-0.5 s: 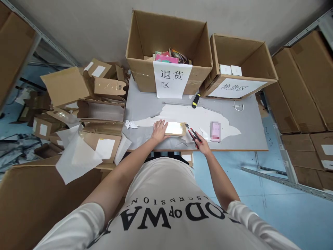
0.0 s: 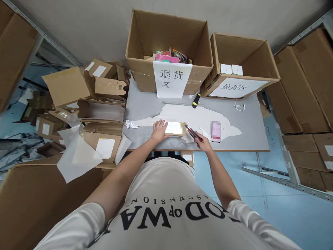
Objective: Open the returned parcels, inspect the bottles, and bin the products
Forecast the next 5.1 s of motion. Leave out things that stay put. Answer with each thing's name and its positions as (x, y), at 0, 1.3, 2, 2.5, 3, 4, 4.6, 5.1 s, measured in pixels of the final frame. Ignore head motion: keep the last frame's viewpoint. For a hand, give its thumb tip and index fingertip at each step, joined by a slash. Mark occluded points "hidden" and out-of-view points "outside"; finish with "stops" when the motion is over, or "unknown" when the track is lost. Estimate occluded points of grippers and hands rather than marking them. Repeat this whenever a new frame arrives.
red and black utility knife: (194, 134) (209, 145) (186, 131) (168, 127) (168, 125) (172, 125) (196, 129) (211, 135)
left hand: (169, 136)/(167, 123) (169, 138)/(171, 127) (159, 132)/(155, 121) (171, 146)/(174, 134) unknown
right hand: (195, 138)/(195, 132) (213, 149)/(213, 142) (187, 138)/(192, 129) (177, 131)/(169, 124) (179, 129)/(168, 125) (182, 128)/(172, 124) (205, 130)/(192, 127) (213, 143)/(215, 132)

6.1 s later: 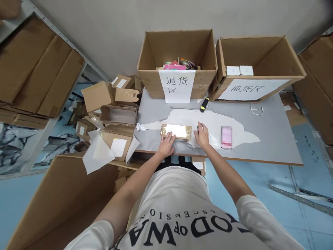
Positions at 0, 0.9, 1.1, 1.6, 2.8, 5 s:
red and black utility knife: (199, 130) (193, 137) stops
left hand: (174, 148)/(175, 136) (174, 151)/(175, 136) (169, 142)/(169, 132) (166, 131)/(162, 119) (173, 150)/(174, 134) (157, 138)/(166, 143)
right hand: (196, 131)/(199, 123) (180, 130)/(181, 122) (188, 138)/(196, 128) (186, 138)/(195, 130) (181, 130)/(189, 121) (188, 118)/(185, 119)

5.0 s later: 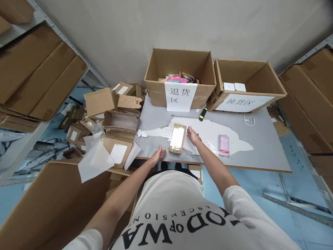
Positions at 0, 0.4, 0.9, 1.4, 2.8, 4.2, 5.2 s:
red and black utility knife: (199, 139) (199, 139) (199, 139) (199, 139) (200, 142) (197, 141) (198, 149)
left hand: (160, 145)/(167, 150) (162, 134)/(171, 137) (164, 136)/(174, 138) (168, 144)/(175, 142) (180, 154)/(179, 142) (173, 145)/(172, 137) unknown
right hand: (189, 127)/(186, 127) (192, 140)/(186, 138) (189, 139)/(181, 138) (179, 127)/(177, 132) (199, 150)/(201, 144) (201, 146)/(199, 141) (201, 154)/(199, 147)

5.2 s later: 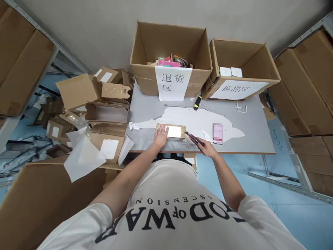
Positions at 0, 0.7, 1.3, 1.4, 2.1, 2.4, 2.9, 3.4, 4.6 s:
red and black utility knife: (195, 140) (195, 147) (191, 137) (191, 138) (187, 140) (189, 143) (201, 132) (196, 132) (167, 128)
right hand: (197, 144)/(194, 137) (198, 151)/(195, 145) (194, 143)/(194, 135) (194, 143)/(194, 135) (191, 146)/(189, 143) (193, 149)/(192, 142) (201, 141)/(203, 132) (196, 140)/(197, 133) (174, 131)/(164, 128)

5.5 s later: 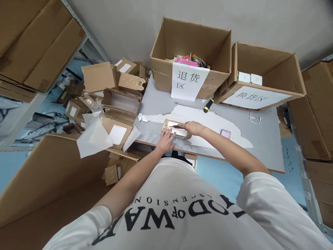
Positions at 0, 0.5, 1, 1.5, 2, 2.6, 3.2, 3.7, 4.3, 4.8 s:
red and black utility knife: (180, 126) (200, 131) (215, 129) (202, 133) stops
left hand: (175, 144)/(176, 133) (175, 144)/(175, 133) (175, 145)/(175, 133) (172, 144)/(175, 133) (174, 143)/(177, 132) (177, 147)/(178, 133) (176, 148)/(178, 133) (175, 149)/(178, 135) (166, 135)/(169, 122) (163, 134)/(169, 121)
right hand: (186, 132)/(177, 125) (209, 134)/(197, 130) (217, 137)/(216, 127) (199, 141)/(202, 135) (199, 137)/(204, 131) (180, 130)/(180, 122) (181, 127)/(178, 121) (183, 119)/(184, 119) (178, 134)/(178, 127) (174, 133)/(174, 131)

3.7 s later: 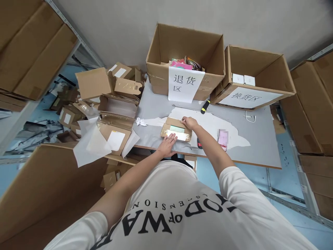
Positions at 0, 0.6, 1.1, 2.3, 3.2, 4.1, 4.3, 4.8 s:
left hand: (175, 152)/(177, 138) (165, 138)/(167, 125) (163, 138)/(168, 125) (172, 131)/(171, 133) (171, 136)/(164, 123) stops
right hand: (181, 122)/(182, 122) (178, 137)/(177, 130) (174, 136)/(173, 134) (183, 132)/(181, 130) (186, 136)/(193, 126) stops

